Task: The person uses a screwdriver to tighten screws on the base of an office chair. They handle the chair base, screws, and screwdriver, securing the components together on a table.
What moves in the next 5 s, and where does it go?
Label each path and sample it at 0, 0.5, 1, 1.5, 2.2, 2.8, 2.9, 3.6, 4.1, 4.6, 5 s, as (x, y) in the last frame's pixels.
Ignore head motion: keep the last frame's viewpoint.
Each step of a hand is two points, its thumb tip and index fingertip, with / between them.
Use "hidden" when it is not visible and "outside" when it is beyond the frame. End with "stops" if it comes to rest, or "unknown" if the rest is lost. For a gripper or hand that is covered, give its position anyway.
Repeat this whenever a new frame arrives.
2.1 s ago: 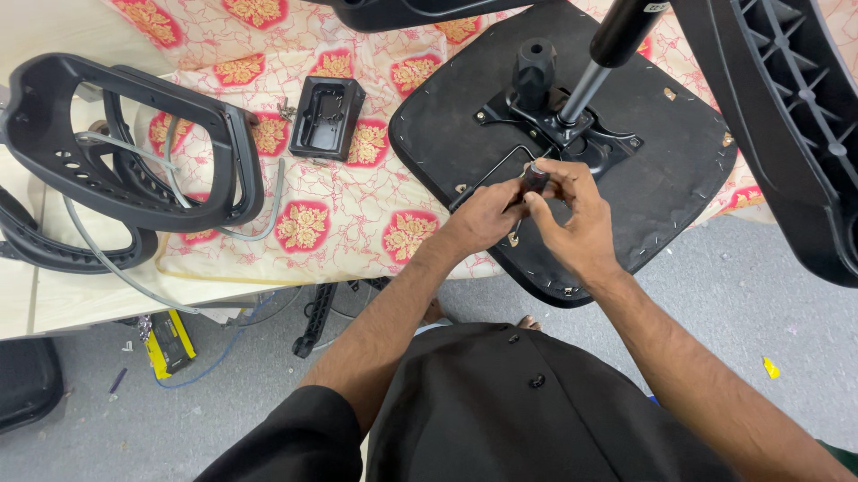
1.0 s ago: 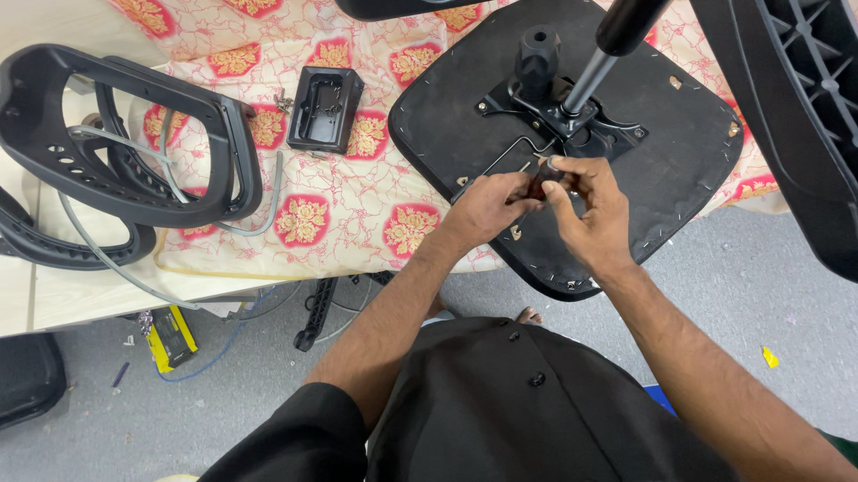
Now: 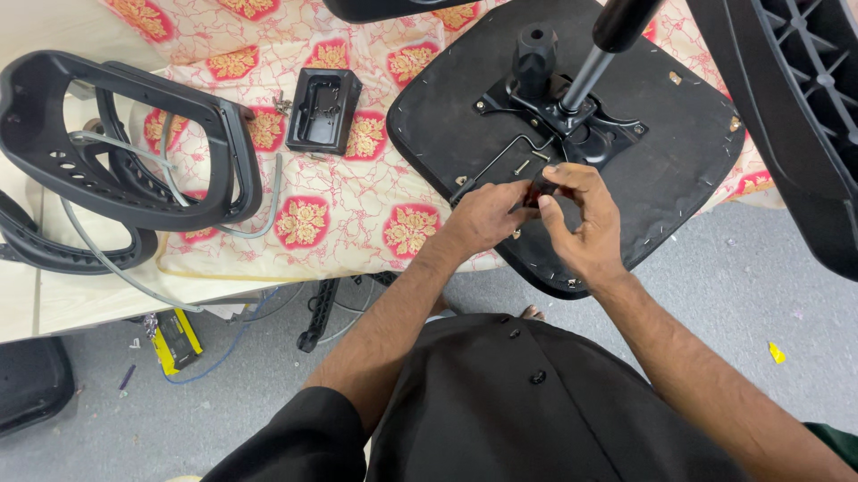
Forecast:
red and black screwdriver: (539, 190) (544, 188) (556, 182) (555, 182) (563, 177) (572, 174) (570, 173) (515, 155) (509, 189) (508, 183) (523, 188)
left hand: (541, 211)/(536, 200) (542, 204)/(539, 195) (551, 212)/(544, 188) (549, 204)/(541, 195) (558, 202)/(556, 188) (561, 202)/(564, 184) (557, 201)/(560, 182) (435, 194)/(446, 174) (425, 220)/(434, 212) (419, 188)/(438, 181) (435, 169)/(447, 166)
right hand: (542, 201)/(549, 176) (529, 193)/(554, 173) (543, 187)/(567, 165) (548, 196)/(564, 167) (554, 193)/(569, 165) (562, 187)/(578, 156) (565, 183)/(581, 152) (509, 161)/(518, 136) (489, 189)/(502, 187) (492, 189)/(507, 174) (504, 184)/(515, 186)

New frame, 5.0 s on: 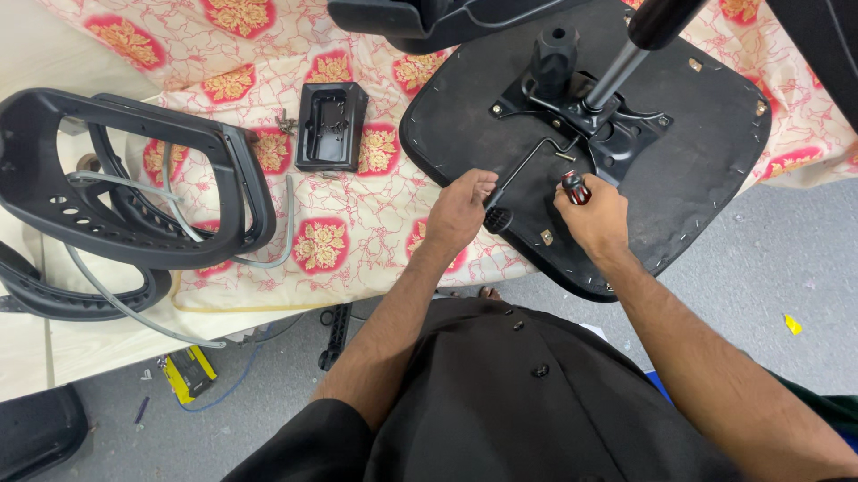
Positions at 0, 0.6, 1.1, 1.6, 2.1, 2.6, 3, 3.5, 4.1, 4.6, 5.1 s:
red and black screwdriver: (576, 190) (547, 174) (554, 236) (624, 259) (714, 286) (710, 286) (698, 285) (690, 283) (803, 273) (824, 305) (825, 310)
small silver screw: hidden hidden (523, 225) (568, 243) (600, 259) (630, 274) (626, 275) (626, 277) (639, 272) (640, 278) (643, 280)
left hand: (483, 180)/(494, 175) (512, 198)/(508, 184) (528, 238)/(527, 220) (583, 255)/(584, 236) (650, 277)/(666, 247) (639, 280)/(642, 272) (647, 294)/(644, 281) (653, 292)/(641, 286) (655, 288)/(649, 279) (658, 291)/(642, 289) (660, 292)/(643, 290)
right hand: (557, 188)/(566, 189) (520, 171)/(522, 182) (530, 224)/(528, 234) (592, 244)/(592, 256) (659, 270)/(661, 285) (660, 282)/(664, 287) (654, 283)/(658, 289) (649, 284)/(665, 295) (749, 268)/(776, 234) (750, 292)/(816, 259) (744, 294)/(813, 265)

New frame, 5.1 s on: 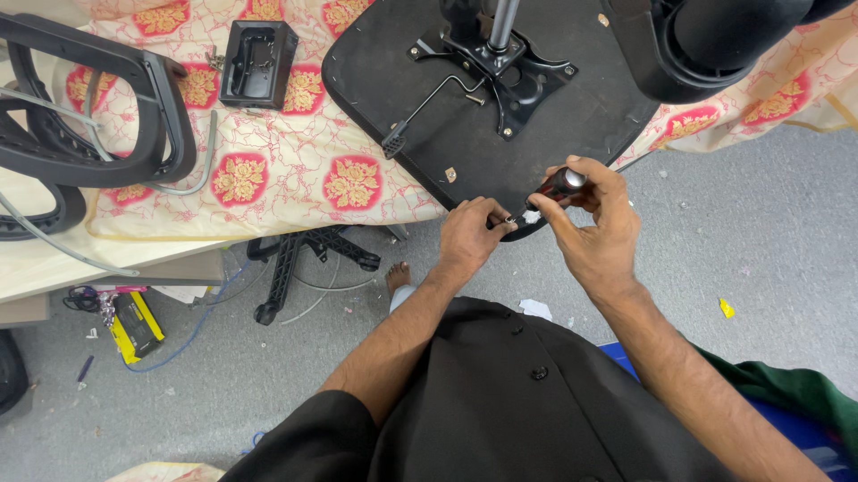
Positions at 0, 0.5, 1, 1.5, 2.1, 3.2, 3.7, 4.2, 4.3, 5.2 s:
red and black screwdriver: (558, 187) (576, 180) (562, 174) (531, 189) (532, 204) stops
left hand: (517, 227)/(504, 227) (512, 225)/(508, 220) (516, 233)/(479, 187) (459, 186)/(463, 193) (468, 193)/(456, 189) (505, 235)/(497, 228) (503, 238)/(499, 229) (501, 240)/(504, 231) (506, 243)/(503, 230) (511, 249)/(505, 229)
right hand: (536, 199)/(574, 162) (554, 188)/(599, 160) (579, 167)/(625, 155) (547, 183)/(574, 178) (512, 243)/(497, 230) (502, 235)/(508, 220) (501, 227)/(520, 228) (500, 241)/(515, 215) (501, 240)/(498, 227) (509, 235)/(505, 224)

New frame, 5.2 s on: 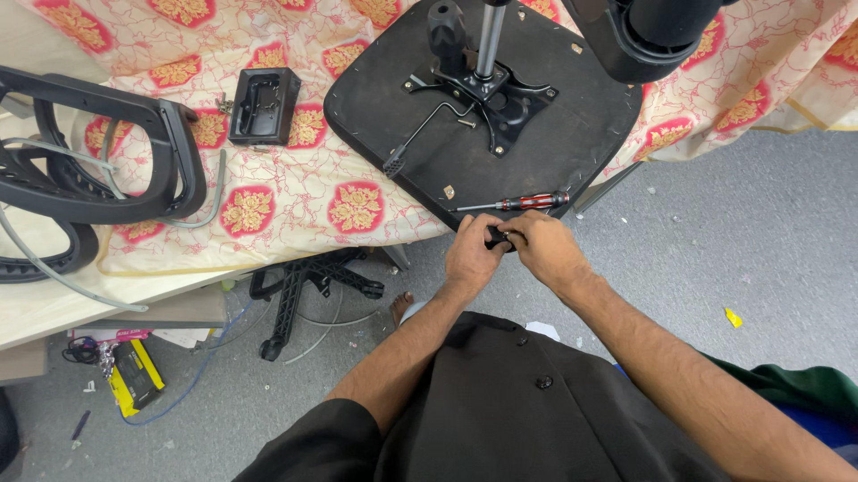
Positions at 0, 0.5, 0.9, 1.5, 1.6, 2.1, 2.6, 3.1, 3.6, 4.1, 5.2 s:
red and black screwdriver: (523, 204) (523, 204) (523, 204) (523, 204) (523, 204) (523, 204) (523, 204) (523, 204) (523, 204) (518, 202) (529, 187)
right hand: (505, 233)/(501, 224) (504, 239)/(513, 236) (501, 237)/(509, 238) (501, 236)/(501, 220) (500, 233)/(499, 225) (500, 240)/(513, 242) (498, 238)/(507, 233) (498, 235)/(498, 216) (498, 236)/(506, 234) (547, 217)/(543, 188) (525, 189)/(531, 155)

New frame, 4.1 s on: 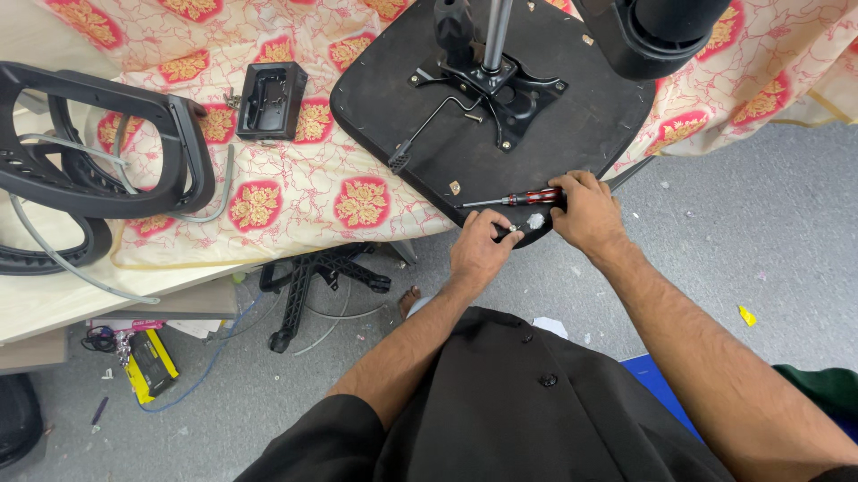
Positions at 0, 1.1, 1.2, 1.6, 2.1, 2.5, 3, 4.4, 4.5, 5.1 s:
red and black screwdriver: (528, 198) (539, 183) (538, 182) (537, 183) (535, 184) (536, 186) (540, 180) (527, 176) (527, 173) (539, 177)
left hand: (520, 239)/(505, 231) (523, 241)/(512, 219) (520, 238)/(511, 222) (517, 234)/(511, 222) (520, 234)/(515, 222) (520, 234)/(515, 222) (521, 226)/(514, 217) (530, 201)/(521, 177) (531, 194)/(526, 176) (543, 208)/(530, 171)
right hand: (558, 213)/(555, 184) (535, 185)/(542, 149) (530, 188)/(538, 151) (528, 190)/(537, 154) (525, 190)/(535, 156) (527, 191)/(536, 157) (532, 187)/(542, 153) (519, 183)/(534, 151) (526, 185)/(537, 151) (526, 183)/(550, 148)

